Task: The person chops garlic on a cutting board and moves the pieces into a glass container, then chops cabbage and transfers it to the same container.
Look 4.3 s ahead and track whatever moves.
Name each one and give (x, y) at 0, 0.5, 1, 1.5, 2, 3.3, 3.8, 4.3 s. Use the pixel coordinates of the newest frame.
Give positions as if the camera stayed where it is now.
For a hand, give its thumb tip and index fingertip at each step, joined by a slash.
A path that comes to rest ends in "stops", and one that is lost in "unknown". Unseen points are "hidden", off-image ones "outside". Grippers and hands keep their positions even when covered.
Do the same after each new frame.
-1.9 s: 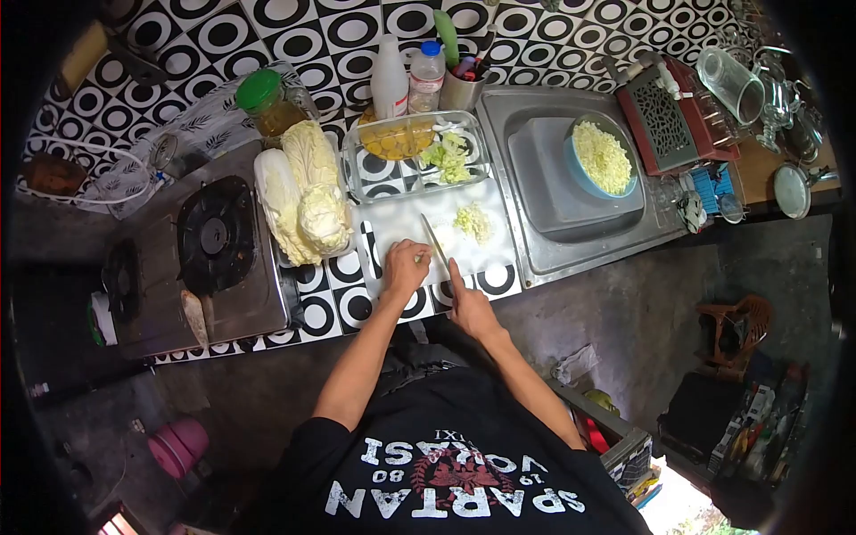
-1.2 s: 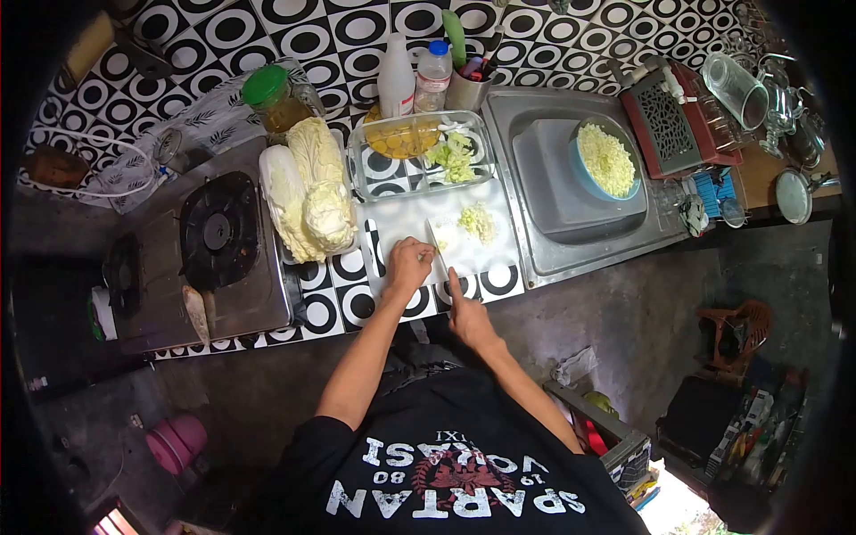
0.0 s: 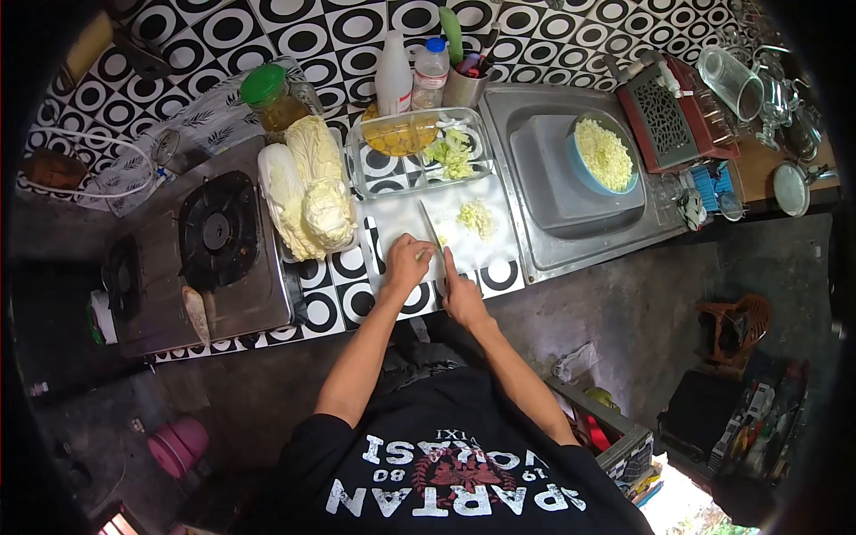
kitchen knife with blue handle: (433, 234) (431, 236) (431, 241) (432, 244) (436, 252) (434, 243) (433, 243) (446, 270)
right hand: (450, 293)/(451, 248) (448, 295)/(450, 250) (448, 299)/(450, 255) (449, 302)/(447, 258) (452, 310)/(451, 268) (452, 299)/(451, 254) (452, 295)/(449, 254) (467, 307)/(468, 314)

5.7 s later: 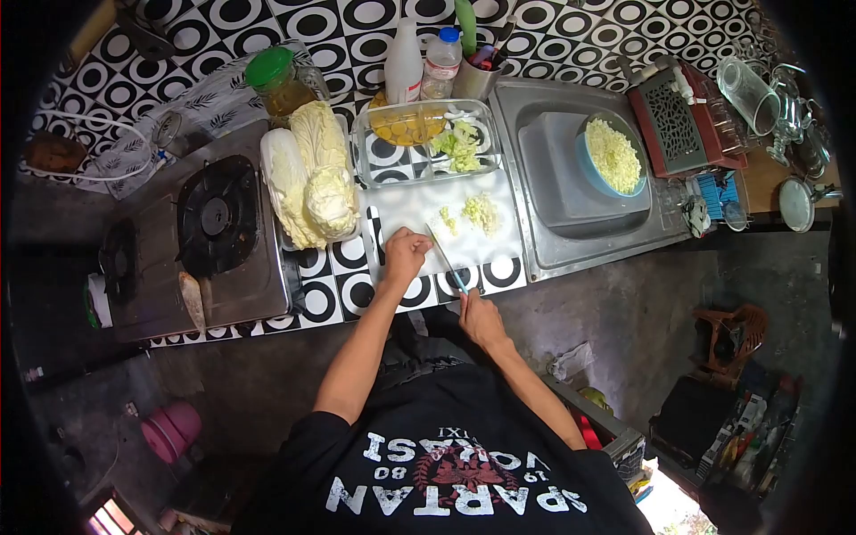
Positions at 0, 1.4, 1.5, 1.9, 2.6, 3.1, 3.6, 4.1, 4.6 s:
kitchen knife with blue handle: (445, 258) (442, 260) (439, 254) (443, 254) (442, 260) (433, 251) (434, 264) (475, 230) (507, 229)
left hand: (431, 245)/(429, 240) (423, 247)/(426, 242) (424, 247)/(427, 242) (425, 248)/(423, 244) (422, 246)/(424, 243) (423, 249)/(423, 246) (410, 265)/(407, 254) (392, 279)/(386, 268) (458, 169)/(453, 160)
right hand: (463, 295)/(472, 303) (455, 296)/(462, 303) (452, 290)/(460, 298) (455, 291)/(464, 297) (455, 297)/(464, 305) (447, 290)/(456, 298) (449, 300)/(458, 306) (483, 264)/(487, 274) (522, 268)/(517, 277)

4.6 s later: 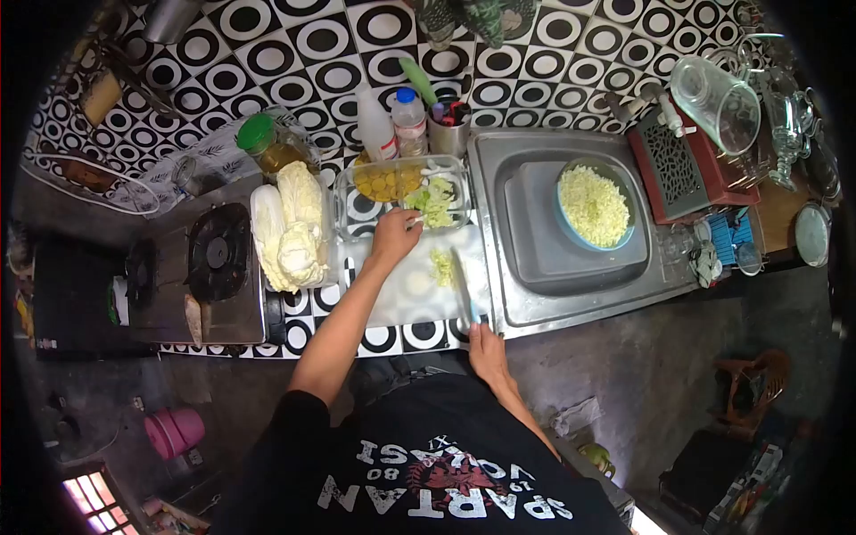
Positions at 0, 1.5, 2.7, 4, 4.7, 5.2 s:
kitchen knife with blue handle: (467, 286) (431, 302) (411, 300) stops
thin white cabbage strip: (416, 219) (395, 288) stops
left hand: (422, 226)/(418, 217) (386, 296)/(385, 294) (392, 296)/(393, 290) stops
right hand: (477, 326)/(476, 334) (448, 336)/(453, 345) (418, 335)/(429, 342) stops

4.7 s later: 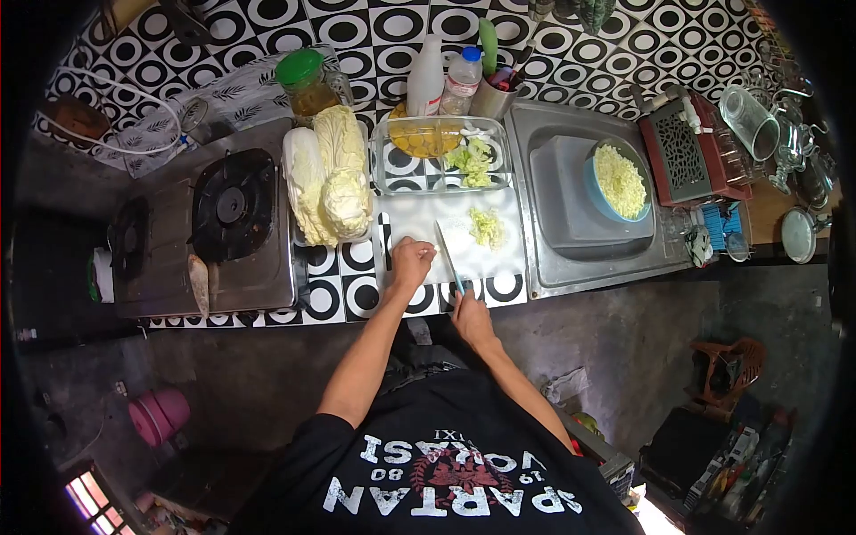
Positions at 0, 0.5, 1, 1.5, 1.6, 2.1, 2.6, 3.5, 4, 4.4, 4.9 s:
kitchen knife with blue handle: (448, 257) (448, 254) (447, 252) (444, 249) (441, 241) (441, 241) (438, 239) (441, 246) stops
right hand: (456, 294)/(464, 301) (456, 291)/(464, 298) (455, 287)/(465, 294) (453, 284)/(461, 291) (452, 276)/(461, 284) (451, 277)/(460, 284) (450, 276)/(458, 283) (450, 282)/(458, 289) stops

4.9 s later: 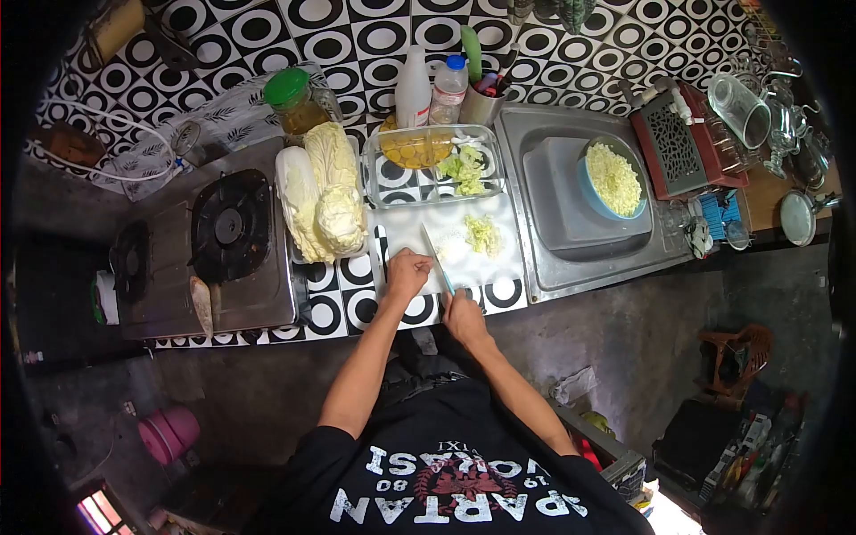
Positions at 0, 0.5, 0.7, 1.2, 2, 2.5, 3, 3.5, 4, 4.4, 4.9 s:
kitchen knife with blue handle: (437, 259) (437, 261) (434, 251) (435, 254) (430, 252) (425, 251) (427, 273) (477, 247) (518, 247) (524, 226) (513, 226)
left hand: (430, 265)/(430, 259) (430, 266)/(428, 261) (430, 265)/(430, 260) (430, 265)/(429, 261) (424, 266)/(428, 264) (424, 266)/(426, 264) (394, 310)/(391, 299) (368, 327)/(365, 317) (461, 180)/(453, 171) (464, 173)/(456, 170) (455, 183)/(448, 178)
right hand: (448, 296)/(458, 301) (447, 296)/(456, 302) (444, 288)/(453, 294) (445, 287)/(455, 294) (442, 285)/(451, 293) (437, 283)/(448, 290) (438, 307)/(449, 312) (485, 281)/(491, 290) (530, 280)/(528, 287) (538, 263)/(537, 270) (524, 254)/(528, 262)

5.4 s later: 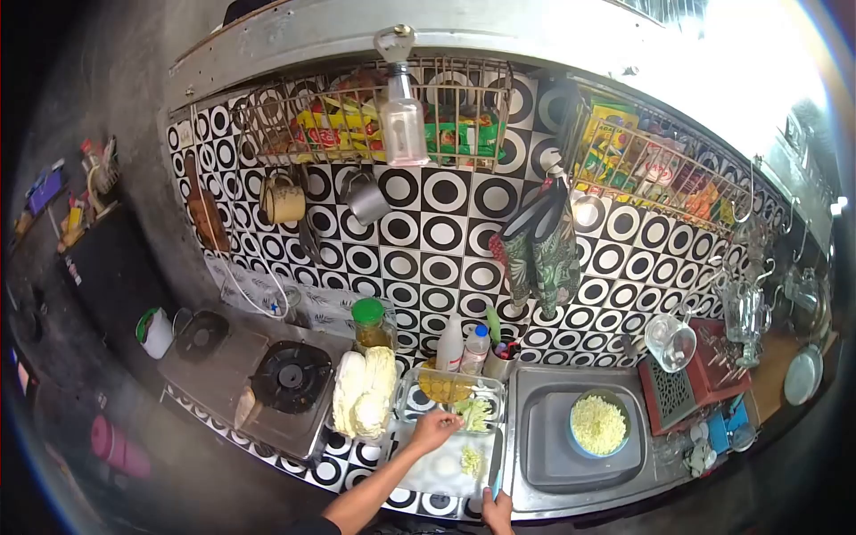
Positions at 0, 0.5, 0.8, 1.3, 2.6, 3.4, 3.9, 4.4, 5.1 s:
kitchen knife with blue handle: (500, 469) (434, 489) (444, 490) (449, 485) (453, 476) (451, 468) (448, 475) (447, 473) (446, 462)
small yellow-green cabbage piece: (457, 420) (413, 472) (418, 472) (430, 471) (441, 464) stops
left hand: (461, 423)/(454, 420) (419, 465)/(417, 465) (420, 461)/(422, 461) (430, 470)/(423, 473) (444, 462)/(434, 465) (442, 467)/(442, 463) stops
right hand: (486, 489)/(486, 495) (425, 512)/(427, 520) (435, 514)/(436, 523) (446, 510)/(454, 510) (459, 501)/(461, 511) (452, 493)/(459, 501) (446, 501)/(452, 510) (444, 501)/(449, 510) (446, 487)/(451, 495)

